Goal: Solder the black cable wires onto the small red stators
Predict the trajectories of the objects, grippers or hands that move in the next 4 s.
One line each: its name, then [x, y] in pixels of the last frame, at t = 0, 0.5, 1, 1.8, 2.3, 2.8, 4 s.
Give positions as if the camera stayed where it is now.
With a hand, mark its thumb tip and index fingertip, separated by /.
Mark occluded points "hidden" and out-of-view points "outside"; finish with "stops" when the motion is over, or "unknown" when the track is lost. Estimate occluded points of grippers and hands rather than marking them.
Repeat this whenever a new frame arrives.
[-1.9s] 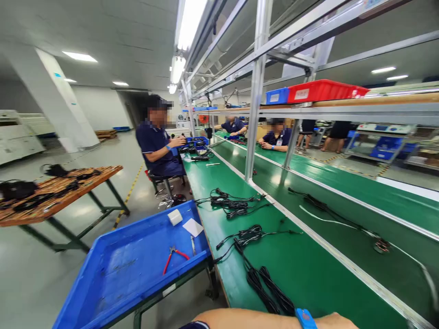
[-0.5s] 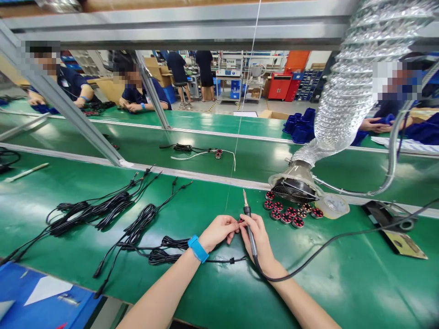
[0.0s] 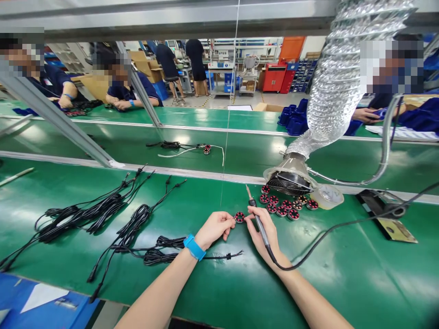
soldering iron: [259, 222] [276, 235] [276, 233] [279, 230] [268, 226] [250, 220] [253, 217]
thin solder wire: [229, 114] [230, 118] [231, 120] [231, 117] [231, 117] [229, 117] [225, 98]
right hand: [251, 218]/[249, 210] [266, 225]/[257, 230] [262, 224]/[254, 229] [267, 221]/[258, 225] [262, 218]/[254, 216] [241, 221]/[240, 205] [246, 221]/[243, 205]

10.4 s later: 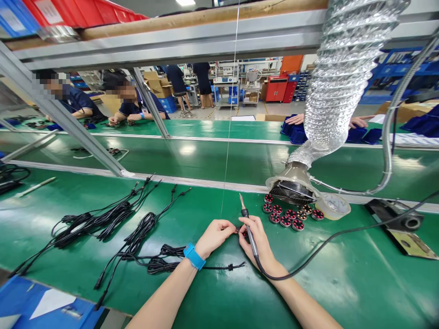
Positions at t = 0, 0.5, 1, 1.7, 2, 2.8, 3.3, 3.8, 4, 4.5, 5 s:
soldering iron: [249, 231] [250, 234] [262, 225] [258, 226] [258, 226] [256, 226] [257, 225] [257, 226] stops
small red stator: [239, 230] [240, 233] [234, 204] [230, 195] stops
bundled black cable: [174, 251] [174, 252] [168, 246] [184, 233] [174, 229] stops
thin solder wire: [230, 123] [229, 123] [229, 112] [201, 113] [212, 114] [242, 118] [235, 115] [235, 113] [232, 113] [229, 112] [231, 126]
left hand: [237, 227]/[237, 234] [242, 230]/[239, 237] [231, 201]/[231, 206] [177, 241]/[178, 240] [201, 217]/[203, 223] [248, 222]/[248, 225] [242, 221]/[242, 225] [246, 224]/[242, 229] [246, 225]/[239, 231] [232, 215]/[233, 225] [241, 268]/[238, 269]
right hand: [244, 233]/[239, 220] [245, 233]/[241, 223] [261, 223]/[252, 212] [255, 226]/[248, 215] [249, 229]/[250, 214] [246, 231]/[247, 214] [251, 235]/[248, 216] stops

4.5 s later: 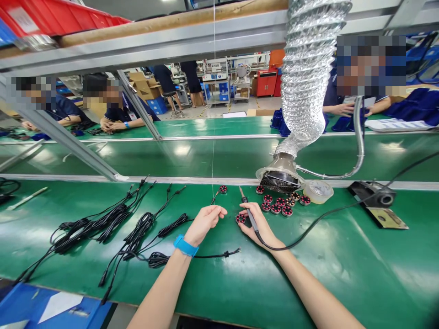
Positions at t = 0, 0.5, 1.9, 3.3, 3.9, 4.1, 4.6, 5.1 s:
soldering iron: [250, 216] [251, 217] [246, 219] [267, 221] [267, 220] [267, 219] [253, 217] [242, 219]
bundled black cable: [160, 260] [165, 262] [170, 250] stops
thin solder wire: [214, 110] [215, 123] [222, 121] [215, 123] [216, 124] stops
left hand: [224, 207]/[226, 216] [235, 254]/[234, 256] [235, 224]/[236, 228] [231, 219]/[230, 222] stops
right hand: [242, 223]/[241, 207] [242, 223]/[241, 208] [238, 222]/[236, 213] [253, 216]/[250, 219] [253, 216]/[250, 218] [255, 215]/[252, 217] [244, 214]/[241, 208] [237, 219]/[230, 209]

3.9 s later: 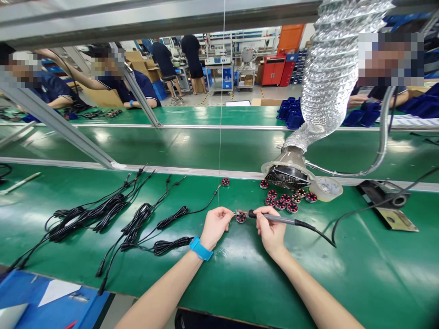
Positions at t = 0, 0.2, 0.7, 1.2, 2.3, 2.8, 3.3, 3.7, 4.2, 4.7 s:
soldering iron: [273, 218] [273, 217] [258, 214] [246, 215] [274, 226] [273, 225] [275, 223] [255, 217] [244, 219] [245, 223]
thin solder wire: [222, 110] [221, 110] [222, 109] [225, 112] [224, 111] [224, 112] [224, 113] [228, 101] [234, 101] [236, 103]
left hand: [234, 213]/[233, 217] [234, 213]/[233, 217] [234, 213]/[233, 217] [236, 213]/[235, 219] [234, 218]/[233, 221] [234, 217]/[233, 221] [233, 217]/[233, 221] [235, 216]/[233, 220] [234, 219]/[236, 221] [235, 224]/[239, 223]
right hand: [259, 213]/[254, 215] [260, 212]/[256, 214] [248, 210]/[246, 203] [240, 214]/[234, 204] [262, 216]/[253, 223] [262, 214]/[253, 222] [266, 213]/[256, 220] [246, 214]/[243, 205] [237, 220]/[235, 208] [235, 223]/[234, 210]

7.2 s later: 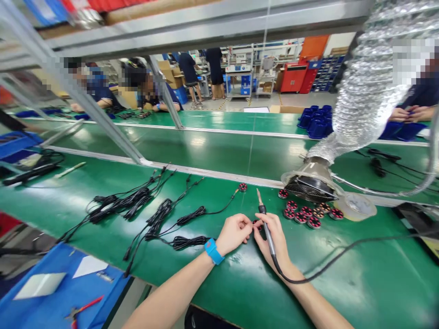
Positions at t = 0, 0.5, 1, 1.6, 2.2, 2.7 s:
soldering iron: [267, 229] [267, 228] [267, 228] [268, 224] [292, 242] [287, 240]
thin solder wire: [254, 123] hidden hidden [256, 114] [256, 119] [257, 115]

